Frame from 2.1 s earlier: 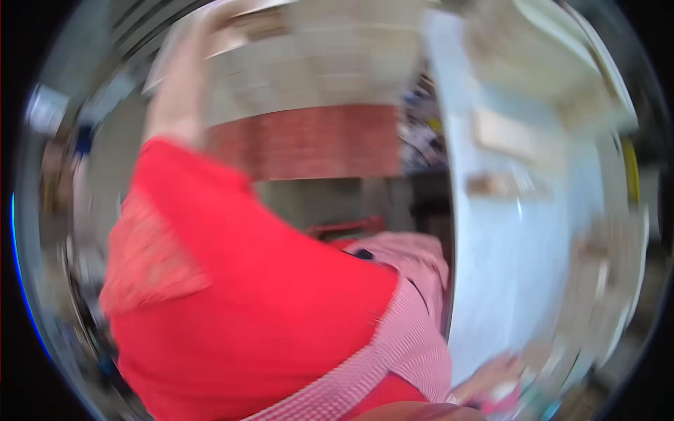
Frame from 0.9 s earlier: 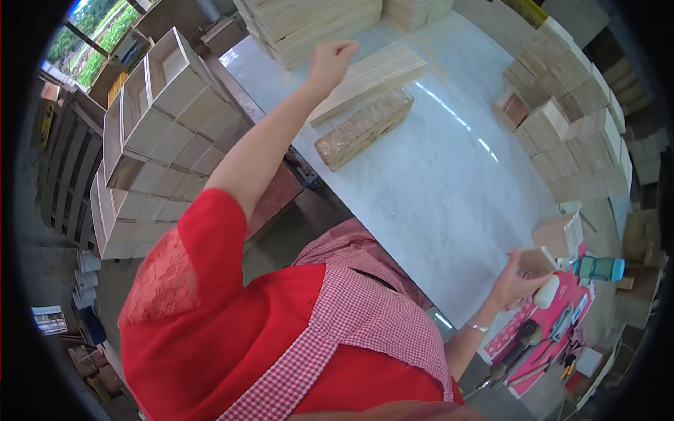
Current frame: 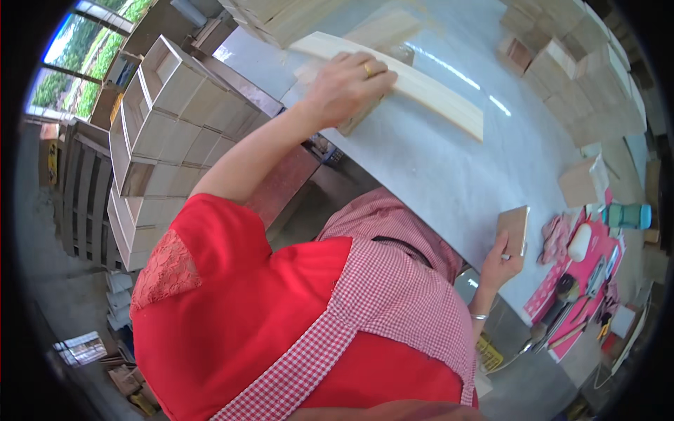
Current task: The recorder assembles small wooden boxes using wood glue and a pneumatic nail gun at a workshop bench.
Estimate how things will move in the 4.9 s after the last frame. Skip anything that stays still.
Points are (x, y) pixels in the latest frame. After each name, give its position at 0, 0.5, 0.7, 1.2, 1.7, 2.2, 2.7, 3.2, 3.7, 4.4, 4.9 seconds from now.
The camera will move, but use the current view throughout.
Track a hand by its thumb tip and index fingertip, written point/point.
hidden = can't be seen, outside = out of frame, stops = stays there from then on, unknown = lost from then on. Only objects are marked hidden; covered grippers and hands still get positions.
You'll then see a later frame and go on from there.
long pale wooden plank: (395, 78) (383, 85) (379, 91) (407, 126) (405, 128) (404, 129) (404, 130) (406, 128) (403, 130) (410, 129) (408, 126)
small square wooden end piece: (513, 229) (496, 218) (491, 207) (474, 182) (470, 184) (466, 187) (479, 192) (483, 187) (482, 188) (480, 191) (473, 197)
left hand: (380, 94)/(386, 77) (437, 159)/(462, 122) (441, 167)/(466, 129) (466, 201)/(500, 157) unknown
right hand: (506, 232)/(511, 230) (485, 218)/(490, 220) (478, 210)/(487, 206) (453, 190)/(480, 174) unknown

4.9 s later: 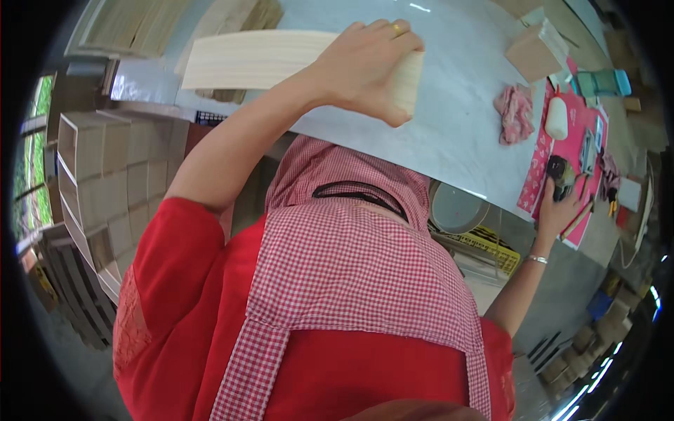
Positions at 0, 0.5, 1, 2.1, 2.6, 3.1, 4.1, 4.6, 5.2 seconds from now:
long pale wooden plank: (303, 60) (308, 51) (318, 51) (306, 58) (309, 60) (308, 62) (305, 51) (309, 48) (306, 57)
pneumatic nail gun: (560, 181) (577, 183) (510, 140) (554, 182) (558, 194) (558, 194) (555, 179) (540, 149) (482, 125)
left hand: (398, 103)/(416, 48) (412, 103)/(426, 49) (411, 107)/(419, 50) (406, 108)/(418, 45) (400, 105)/(414, 44) (395, 108)/(411, 48) (408, 106)/(421, 45) (417, 112)/(428, 46) (413, 112)/(420, 51)
right hand: (548, 180)/(570, 181) (565, 194)/(574, 194) (517, 170)/(536, 136) (544, 193)/(563, 187) (384, 152)/(415, 113) (380, 153)/(412, 112) (547, 196)/(563, 191) (545, 172)/(556, 156) (511, 155)/(525, 120)

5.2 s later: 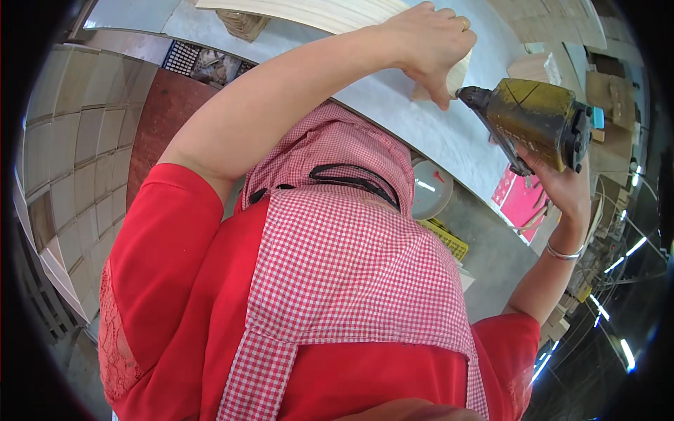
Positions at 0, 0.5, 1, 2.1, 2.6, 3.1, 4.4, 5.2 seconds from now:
long pale wooden plank: (342, 13) (340, 12) (341, 13) outside (477, 12) outside (422, 71) (394, 58)
small square wooden end piece: hidden hidden hidden hidden hidden hidden (520, 73) (534, 114)
pneumatic nail gun: (529, 124) (530, 114) (537, 78) (537, 187) (526, 193) stops
pink rag: (506, 119) (506, 119) (506, 119) (506, 119) (507, 120) (317, 39) (505, 111) (503, 121)
left hand: (440, 95)/(458, 44) (437, 95)/(449, 43) (438, 99)/(447, 49) outside unknown
right hand: (518, 151)/(532, 126) (526, 140)/(538, 113) (529, 102)/(536, 83) (523, 204)/(540, 196) (507, 120)/(521, 115) (317, 81)/(311, 52) (498, 105)/(514, 103) (532, 110)/(541, 108)

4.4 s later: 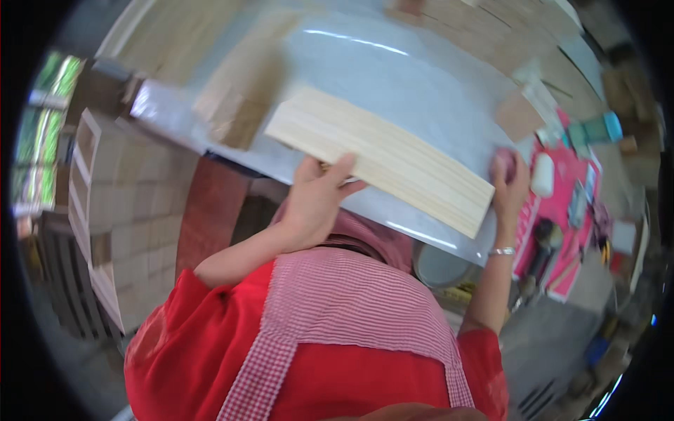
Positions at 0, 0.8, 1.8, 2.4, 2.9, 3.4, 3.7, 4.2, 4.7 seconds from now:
long pale wooden plank: (381, 156) (360, 148) (353, 144) (352, 149) stops
small square wooden end piece: (516, 118) (529, 162) (439, 189) (430, 180) (428, 179) (439, 184) stops
left hand: (350, 153)/(351, 146) (376, 223)/(379, 210) (414, 206)/(447, 157) stops
right hand: (499, 162)/(518, 153) (521, 158)/(542, 150) (426, 194)/(448, 175) (412, 194)/(442, 168) (412, 194)/(441, 167) (408, 214)/(451, 158) (410, 253)/(440, 197) (512, 179)/(517, 174) (452, 157)/(436, 149)

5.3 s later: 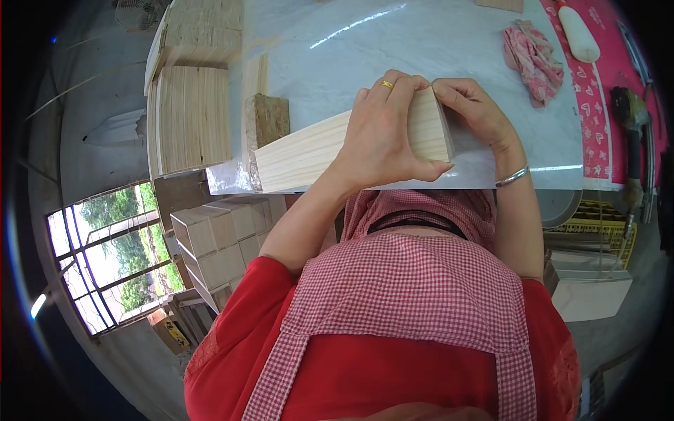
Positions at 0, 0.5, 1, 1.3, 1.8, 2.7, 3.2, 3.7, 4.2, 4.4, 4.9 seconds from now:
long pale wooden plank: (352, 144) (351, 145) (348, 143) (349, 140) (350, 134) (355, 117) (351, 125) (355, 120) (355, 124) (353, 126) (352, 133)
small square wooden end piece: hidden hidden hidden hidden (288, 186) (296, 173) (295, 176) (299, 175) (299, 176) (298, 180) (291, 182)
small square wooden end piece: (447, 124) (448, 122) (447, 121) (453, 116) (455, 126) (458, 142) (448, 150) stops
pneumatic nail gun: (631, 126) (631, 126) (631, 126) (631, 126) (627, 113) (593, 130) (553, 125) (546, 114) (502, 47) (498, 42) (635, 71)
left hand: (437, 160)/(424, 87) (439, 158)/(426, 85) (441, 152)/(426, 81) (446, 148)/(428, 77) (457, 145)/(437, 78) (468, 145)/(446, 79) (461, 148)/(437, 87) (471, 136)/(433, 81) (472, 148)/(431, 88) (470, 147)/(428, 89) (394, 117)/(362, 81)
right hand: (435, 89)/(419, 100) (447, 103)/(435, 90) (452, 162)/(454, 143) (457, 158)/(458, 141) (624, 123)/(629, 118) (599, 154)/(604, 111) (570, 164)/(568, 114) (571, 150)/(564, 91) (539, 85)/(533, 34) (538, 78)/(532, 33) unknown

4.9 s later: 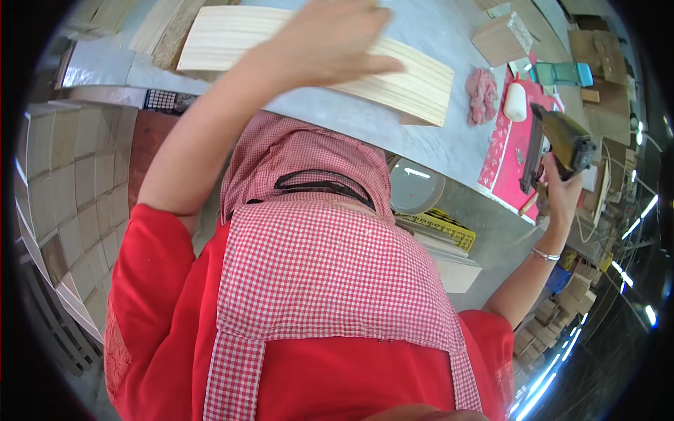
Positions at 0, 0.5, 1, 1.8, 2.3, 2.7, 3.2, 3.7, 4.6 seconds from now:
long pale wooden plank: (321, 55) (347, 73) (352, 77) (340, 75) (343, 79) (343, 82) (343, 79) (341, 79) (328, 56)
small square wooden end piece: (205, 76) (243, 18) (239, 39) (270, 42) (277, 40) (279, 41) (282, 42) (280, 41) (233, 11)
small square wooden end piece: (417, 119) (459, 81) (454, 105) (449, 104) (460, 108) (460, 104) (461, 99) (451, 97) (437, 95)
pneumatic nail gun: (558, 145) (520, 172) stops
white glue bottle with red nozzle: (515, 101) (515, 101) (518, 101) (485, 64) (320, 55) (298, 55) (318, 11) (291, 47) (524, 152)
left hand: (384, 66)/(374, 20) (365, 100)/(367, 93) (345, 95)/(348, 86) (373, 88)/(380, 76) (353, 95)/(359, 77) (356, 93)/(357, 76) (350, 95)/(358, 81) (342, 94)/(355, 80) (334, 86)/(350, 53)
right hand: (544, 156)/(553, 146) (507, 185)/(524, 181) (507, 101)/(525, 109) (514, 82)/(503, 70) (349, 64)/(392, 20) (328, 70)/(373, 14) (336, 26)/outside (324, 61)/(366, 7) (539, 169)/(553, 147)

